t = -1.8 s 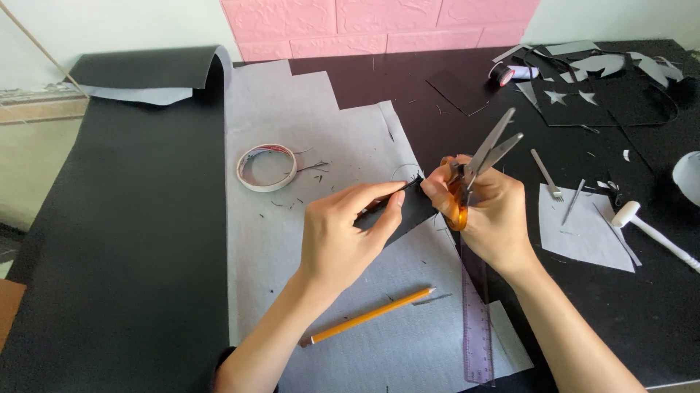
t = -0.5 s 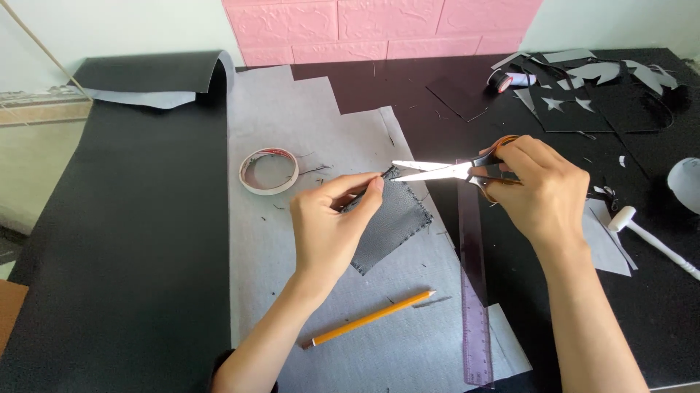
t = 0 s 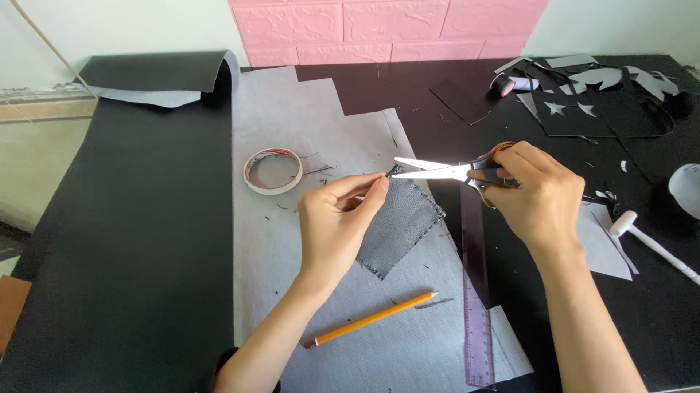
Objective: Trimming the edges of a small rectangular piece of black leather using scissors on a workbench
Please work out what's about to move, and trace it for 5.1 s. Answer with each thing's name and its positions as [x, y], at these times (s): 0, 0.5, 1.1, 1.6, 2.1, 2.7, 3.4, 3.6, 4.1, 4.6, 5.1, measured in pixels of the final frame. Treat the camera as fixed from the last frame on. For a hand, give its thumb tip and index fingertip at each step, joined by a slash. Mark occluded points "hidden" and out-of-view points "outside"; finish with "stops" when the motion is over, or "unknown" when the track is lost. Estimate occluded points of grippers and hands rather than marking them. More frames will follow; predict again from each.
orange-handled scissors: [459, 172] [450, 175] [446, 178] [446, 178] [491, 149] [482, 163] [481, 167] [534, 143] [493, 169] [488, 161] [507, 138]
small stitched black leather rectangle: [397, 221] [399, 224] [399, 227] [397, 226] [401, 225] [413, 238] [414, 245] [413, 246] [406, 249] [384, 250] [412, 226]
left hand: [384, 183]/[388, 178] [387, 186]/[393, 184] [385, 188]/[388, 179] [387, 188]/[389, 180] [390, 191]/[395, 180] [402, 202]/[409, 195] [407, 203]/[416, 201] [408, 206]/[417, 203] [410, 200]/[427, 204] [391, 185]/[422, 213] [340, 155]/[421, 183]
right hand: [502, 176]/[495, 177] [493, 180]/[488, 182] [487, 182]/[482, 182] [484, 180]/[482, 185] [459, 162]/[468, 176] [430, 190]/[435, 190] [429, 191]/[437, 191] [470, 156]/[477, 162] [424, 204]/[424, 199] [422, 191]/[428, 191] [457, 166]/[484, 196]

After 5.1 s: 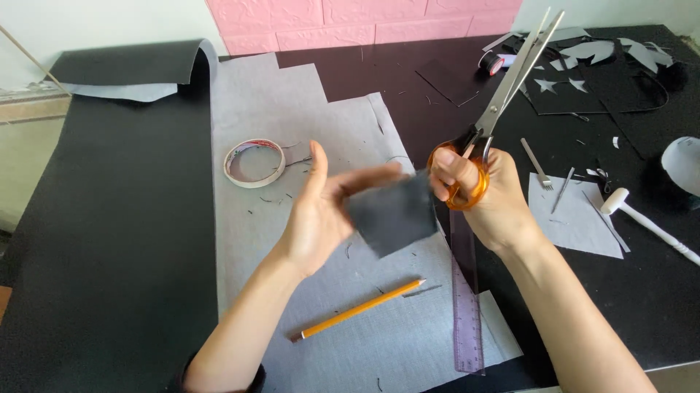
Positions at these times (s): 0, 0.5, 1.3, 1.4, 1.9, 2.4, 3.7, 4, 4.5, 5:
orange-handled scissors: [488, 119] [447, 139] [438, 166] [434, 168] [417, 174] [416, 173] [422, 168] [419, 173] [423, 171] [460, 141]
small stitched black leather rectangle: [393, 215] [386, 217] [377, 221] [378, 220] [391, 221] [390, 221] [381, 214] [381, 214] [388, 218] [387, 213]
left hand: [314, 145]/[402, 170] [374, 182]/[381, 178] [363, 177]/[367, 172] [360, 174]/[365, 169] [366, 181]/[370, 171] [365, 178]/[371, 175] [366, 176]/[370, 169] [364, 180]/[369, 167] [369, 180]/[373, 173] [365, 176]/[370, 166]
right hand: [437, 151]/[466, 181] [403, 168]/[413, 181] [462, 180]/[466, 170] [459, 183]/[465, 174] [451, 186]/[454, 189] [451, 182]/[454, 190] [452, 178]/[461, 190] [449, 180]/[456, 188] [450, 174]/[458, 181] [416, 169]/[423, 176]

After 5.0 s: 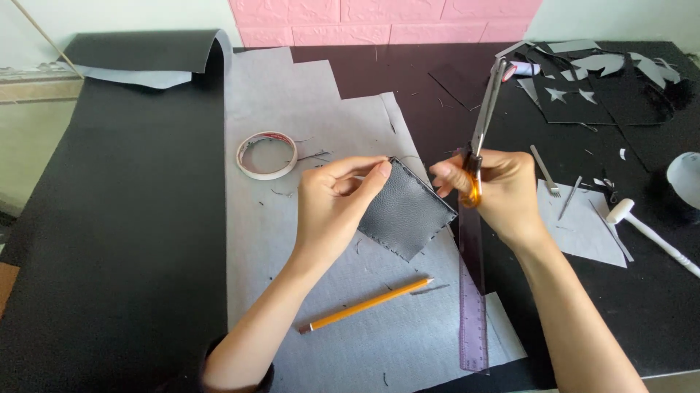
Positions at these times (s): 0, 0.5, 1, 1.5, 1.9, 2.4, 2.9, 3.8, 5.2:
orange-handled scissors: [477, 142] [461, 158] [464, 159] [470, 153] [479, 143] [468, 151] [468, 154] [503, 160] [472, 141]
small stitched black leather rectangle: [402, 210] [402, 222] [403, 224] [405, 223] [411, 229] [423, 253] [422, 258] [418, 251] [407, 239]
left hand: [383, 172]/[387, 162] [400, 173]/[398, 166] [403, 176]/[401, 171] [400, 180]/[401, 170] [373, 161]/[400, 149] [401, 189]/[406, 179] [396, 188]/[400, 185] [417, 186]/[426, 179] [411, 189]/[408, 180]
right hand: [431, 168]/[437, 176] [411, 202]/[420, 191] [411, 202]/[422, 194] [415, 199]/[425, 191] [434, 197]/[431, 192] [437, 206]/[434, 205] [436, 212]/[432, 211] [445, 208]/[435, 198] [424, 200]/[431, 197]

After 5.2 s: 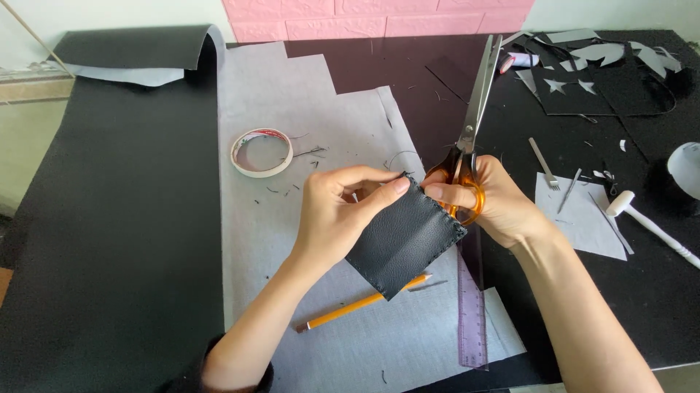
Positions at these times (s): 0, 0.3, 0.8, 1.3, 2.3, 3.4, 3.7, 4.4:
orange-handled scissors: [468, 134] [469, 133] [477, 131] [473, 131] [469, 135] [421, 161] stops
small stitched black leather rectangle: [402, 236] [403, 236] [408, 231] [404, 227] [402, 228] [384, 204] stops
left hand: [405, 185]/[403, 176] [398, 182]/[402, 176] [386, 197]/[407, 167] [387, 184]/[398, 166] [365, 166]/[365, 162] [375, 166]/[377, 164] [376, 168]/[376, 159] [374, 169]/[378, 154]
right hand: [420, 196]/[427, 193] [425, 197]/[428, 191] [431, 191]/[431, 183] [427, 188]/[430, 182] [426, 194]/[427, 183] [447, 169]/[462, 165] [443, 169]/[458, 171] [472, 172]/[465, 187]

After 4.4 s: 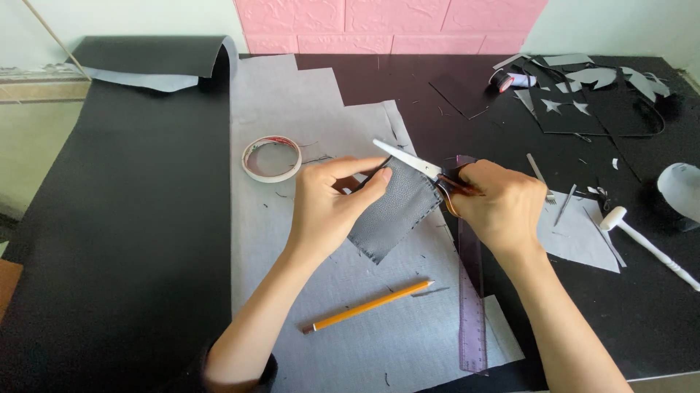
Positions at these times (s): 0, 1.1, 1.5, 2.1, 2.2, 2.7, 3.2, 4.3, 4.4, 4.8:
orange-handled scissors: [429, 169] [550, 158] [555, 167] [554, 141] [551, 140] [480, 148] [478, 171] [491, 164] stops
small stitched black leather rectangle: [390, 210] [427, 171] [424, 174] [415, 175] [414, 176] [400, 230] [398, 213] [405, 208] stops
left hand: [384, 176]/[388, 162] [399, 180]/[397, 172] [394, 179]/[394, 173] [391, 172]/[383, 158] [391, 172]/[379, 152] [409, 189]/[414, 176] [400, 184]/[402, 190] [413, 196]/[410, 189] stops
right hand: [474, 183]/[468, 197] [456, 176]/[475, 164] [461, 183]/[480, 174] [461, 170]/[477, 160] [461, 168]/[475, 162] [419, 197]/[425, 189] [405, 210]/[414, 194] [410, 188]/[424, 173] [414, 186]/[427, 176] [419, 181]/[430, 177]

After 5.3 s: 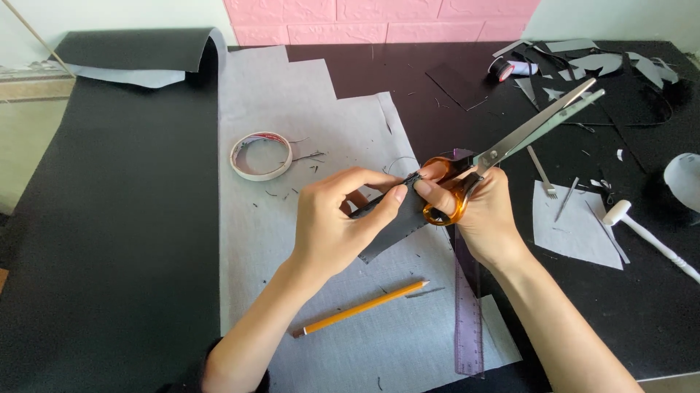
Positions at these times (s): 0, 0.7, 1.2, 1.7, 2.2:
orange-handled scissors: [488, 158] [482, 145] [475, 148] [421, 168] [421, 169]
small stitched black leather rectangle: [396, 218] [386, 176] [386, 209] [382, 219] [379, 214]
left hand: [399, 191]/[399, 184] [388, 186]/[395, 189] [402, 188]/[408, 167] [381, 178]/[384, 174] [377, 174]/[374, 169]
right hand: [411, 184]/[422, 173] [422, 166]/[417, 176] [413, 183]/[419, 180] [443, 189]/[449, 175] [453, 183]/[461, 184]

